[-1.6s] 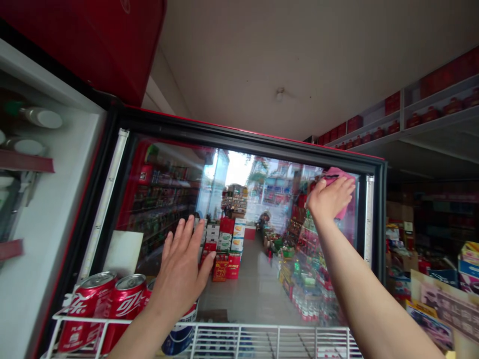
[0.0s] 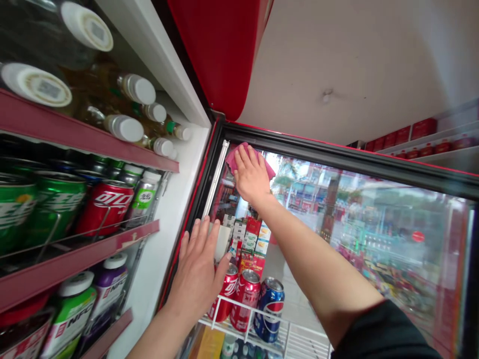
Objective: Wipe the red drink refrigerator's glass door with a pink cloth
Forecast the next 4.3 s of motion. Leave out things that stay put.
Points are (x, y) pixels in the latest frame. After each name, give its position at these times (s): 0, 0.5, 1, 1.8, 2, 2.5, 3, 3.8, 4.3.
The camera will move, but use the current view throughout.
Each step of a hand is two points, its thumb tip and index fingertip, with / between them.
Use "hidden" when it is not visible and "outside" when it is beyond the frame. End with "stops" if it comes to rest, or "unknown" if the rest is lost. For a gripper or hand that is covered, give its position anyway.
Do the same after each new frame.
pink cloth: (249, 165) (241, 180) (230, 220) (256, 234) (271, 241) (316, 261) (356, 237) (363, 258) (349, 202)
left hand: (225, 252)/(219, 222) (206, 262)/(197, 231) (225, 267)/(214, 236) (275, 283)/(260, 248) (288, 288)/(272, 252) (326, 294)/(310, 255) (328, 290)/(313, 251) unknown
right hand: (236, 171)/(235, 151) (227, 189)/(223, 168) (219, 233)/(207, 217) (250, 255)/(235, 240) (268, 261)/(251, 245) (310, 277)/(297, 255) (337, 244)/(345, 221) (342, 270)/(340, 244) (330, 202)/(347, 183)

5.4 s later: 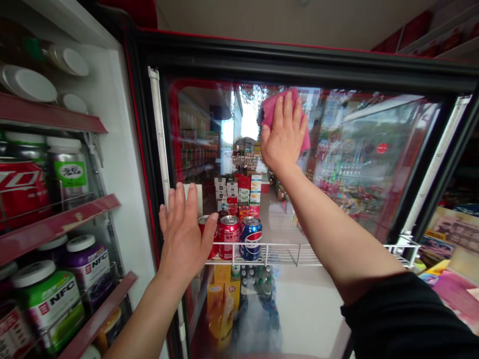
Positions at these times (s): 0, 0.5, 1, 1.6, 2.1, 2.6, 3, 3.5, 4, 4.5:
pink cloth: (284, 120) (233, 187) (201, 106) (203, 175) (258, 187) (318, 191) (361, 191) (401, 159) (414, 121) (403, 163)
left hand: (214, 214)/(193, 184) (212, 207)/(193, 180) (188, 214)/(168, 186) (211, 214)/(188, 187) (268, 213)/(247, 185) (318, 218)/(302, 188) (356, 224)/(343, 194) (373, 227)/(373, 195) (380, 218)/(377, 187) (395, 226)/(391, 195)
right hand: (265, 126)/(276, 95) (224, 204)/(208, 186) (185, 121)/(182, 90) (197, 187)/(177, 173) (254, 202)/(236, 189) (307, 206)/(298, 188) (346, 204)/(341, 186) (377, 163)/(403, 136) (400, 117)/(423, 92) (384, 164)/(410, 142)

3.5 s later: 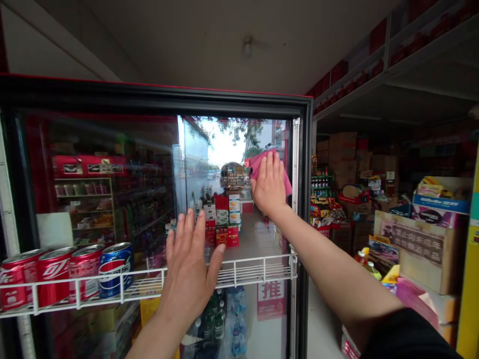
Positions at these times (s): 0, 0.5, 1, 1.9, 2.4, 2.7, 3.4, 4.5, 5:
pink cloth: (269, 174) (276, 140) (276, 176) (274, 185) (273, 159) (268, 197) (240, 233) (235, 216) (267, 179)
left hand: (219, 246)/(204, 213) (234, 235)/(220, 204) (253, 241)/(240, 210) (243, 251)/(231, 219) (228, 251)/(213, 219) unknown
right hand: (254, 179)/(262, 154) (262, 137)/(273, 117) (263, 179)/(275, 158) (260, 194)/(273, 172) (258, 167)/(270, 142) (257, 216)/(247, 195) (239, 249)/(220, 253) (227, 236)/(212, 221) (256, 184)/(266, 162)

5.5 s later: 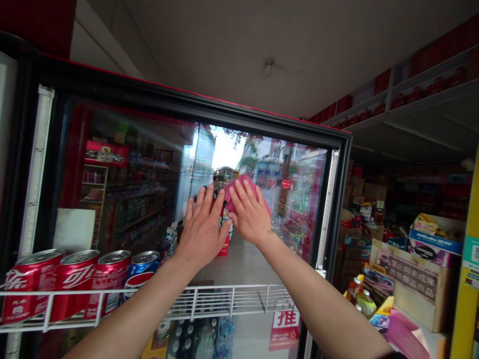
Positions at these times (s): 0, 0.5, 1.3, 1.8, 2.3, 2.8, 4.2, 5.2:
pink cloth: (246, 196) (310, 190) (215, 161) (254, 170) (181, 145) (163, 188) (139, 220) (270, 232)
left hand: (227, 219)/(224, 192) (231, 213)/(229, 187) (182, 204)/(178, 177) (161, 196)/(157, 167) (99, 194)/(91, 162) (61, 203)/(49, 167) (98, 249)/(86, 216) (218, 279)/(205, 244)
right hand: (228, 212)/(229, 187) (298, 192)/(309, 174) (199, 172)/(200, 149) (241, 173)/(252, 152) (162, 151)/(172, 123) (156, 206)/(143, 182) (117, 251)/(89, 245) (261, 252)/(246, 241)

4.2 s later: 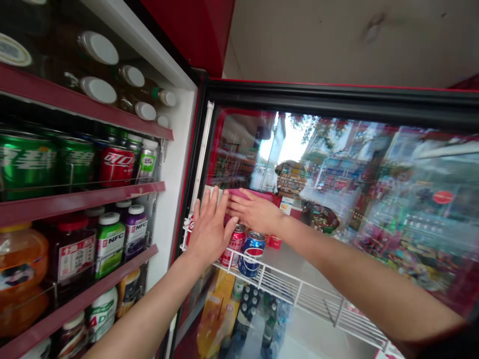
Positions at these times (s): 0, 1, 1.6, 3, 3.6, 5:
pink cloth: (249, 200) (401, 251) (322, 227) (286, 180) (451, 185) (396, 255)
left hand: (235, 217)/(227, 192) (334, 279)/(319, 239) (272, 262)/(262, 227) (268, 249)/(264, 218) (364, 279)/(368, 243) (400, 301)/(389, 258)
right hand: (237, 221)/(223, 211) (378, 269)/(363, 250) (305, 242)/(294, 225) (272, 195)/(267, 172) (410, 195)/(433, 164) (378, 272)/(362, 253)

